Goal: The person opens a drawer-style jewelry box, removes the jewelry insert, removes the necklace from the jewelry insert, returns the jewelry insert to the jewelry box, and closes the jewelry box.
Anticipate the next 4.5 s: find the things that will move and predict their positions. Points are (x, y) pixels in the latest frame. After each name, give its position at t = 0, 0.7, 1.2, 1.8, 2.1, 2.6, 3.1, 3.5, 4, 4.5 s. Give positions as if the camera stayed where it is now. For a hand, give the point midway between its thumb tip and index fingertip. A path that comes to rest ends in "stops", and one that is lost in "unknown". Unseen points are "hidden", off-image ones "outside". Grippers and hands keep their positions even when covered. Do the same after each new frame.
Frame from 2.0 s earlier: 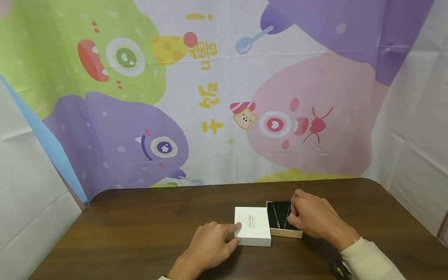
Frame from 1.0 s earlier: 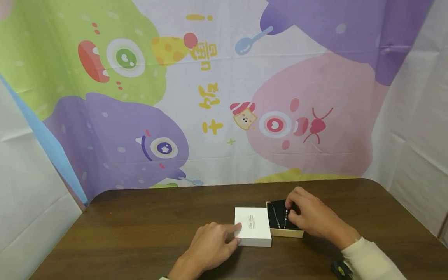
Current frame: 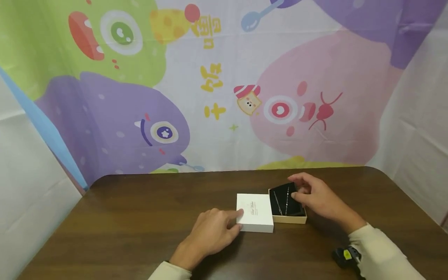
black square jewelry insert: (287, 200) (288, 196) (290, 190) (291, 186) (290, 184) (287, 181) (285, 179) (284, 175) (280, 174) (276, 175)
silver chain necklace: (283, 206) (286, 202) (288, 198) (287, 193) (287, 191) (284, 188) (282, 186) (280, 183) (276, 183) (272, 185)
right hand: (284, 186) (291, 180) (294, 174) (296, 172) (297, 171) (296, 169) (295, 168) (294, 167) (292, 167) (288, 168)

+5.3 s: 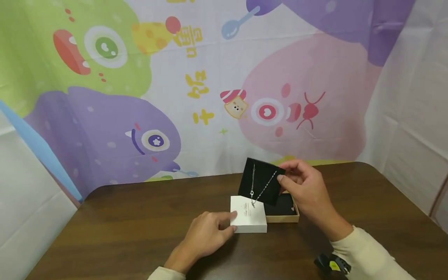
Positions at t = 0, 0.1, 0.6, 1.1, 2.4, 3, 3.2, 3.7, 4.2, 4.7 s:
black square jewelry insert: (261, 181) (261, 181) (259, 182) (257, 184) (254, 188) (253, 189) (253, 189) (251, 191) stops
silver chain necklace: (258, 190) (258, 190) (257, 191) (255, 193) (251, 197) (251, 197) (250, 197) (248, 199) stops
left hand: (234, 216) (234, 216) (233, 216) (234, 213) (235, 215) (238, 214) (243, 216) (250, 215) (247, 213) (243, 205)
right hand: (273, 172) (273, 172) (271, 172) (268, 174) (265, 177) (265, 177) (265, 177) (263, 179) stops

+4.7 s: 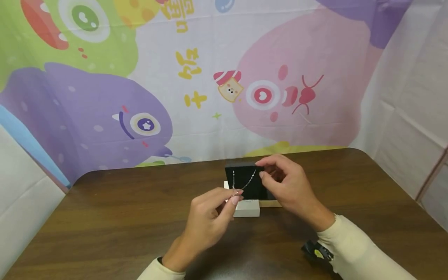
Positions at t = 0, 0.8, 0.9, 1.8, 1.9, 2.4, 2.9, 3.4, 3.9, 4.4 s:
black square jewelry insert: (245, 181) (251, 195) (251, 195) (250, 203) (251, 204) (250, 217) (248, 226) (247, 229) (244, 226) (245, 223)
silver chain necklace: (240, 186) (235, 184) (235, 185) (229, 184) (229, 185) (229, 187) (228, 191) (226, 191) (225, 188) (221, 184)
left hand: (237, 193) (228, 185) (227, 184) (218, 177) (219, 177) (221, 175) (221, 175) (218, 175) (217, 176) (211, 172)
right hand: (255, 168) (250, 172) (251, 172) (250, 177) (250, 178) (244, 188) (240, 197) (239, 200) (242, 197) (244, 194)

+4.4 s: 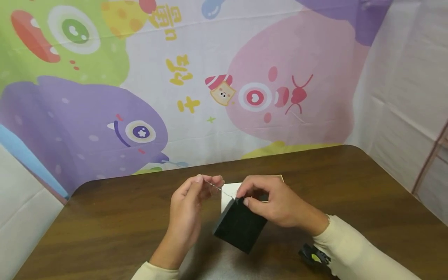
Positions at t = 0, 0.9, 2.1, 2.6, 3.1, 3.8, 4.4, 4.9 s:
black square jewelry insert: (241, 225) (240, 224) (241, 212) (241, 213) (241, 214) (240, 214) (241, 215) (244, 210)
silver chain necklace: (216, 187) (201, 199) (183, 201) (184, 202) (183, 203) (184, 205) (184, 206) (189, 211)
left hand: (206, 176) (201, 174) (180, 171) (178, 174) (177, 179) (181, 180) (185, 181) (187, 186)
right hand: (239, 196) (237, 197) (242, 187) (242, 188) (240, 189) (240, 190) (240, 190) (243, 186)

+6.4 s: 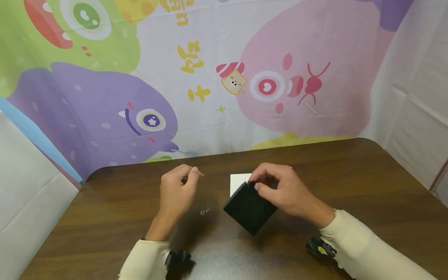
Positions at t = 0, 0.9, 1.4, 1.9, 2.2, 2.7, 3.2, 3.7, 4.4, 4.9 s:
left hand: (197, 173) (195, 178) (195, 181) (195, 183) (194, 183) (192, 187) (195, 189) (201, 196) (198, 201) (196, 207)

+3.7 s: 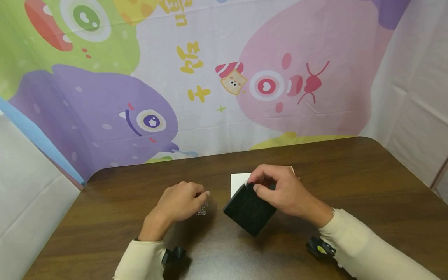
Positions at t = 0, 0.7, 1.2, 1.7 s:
left hand: (201, 196) (199, 201) (197, 207) (200, 205)

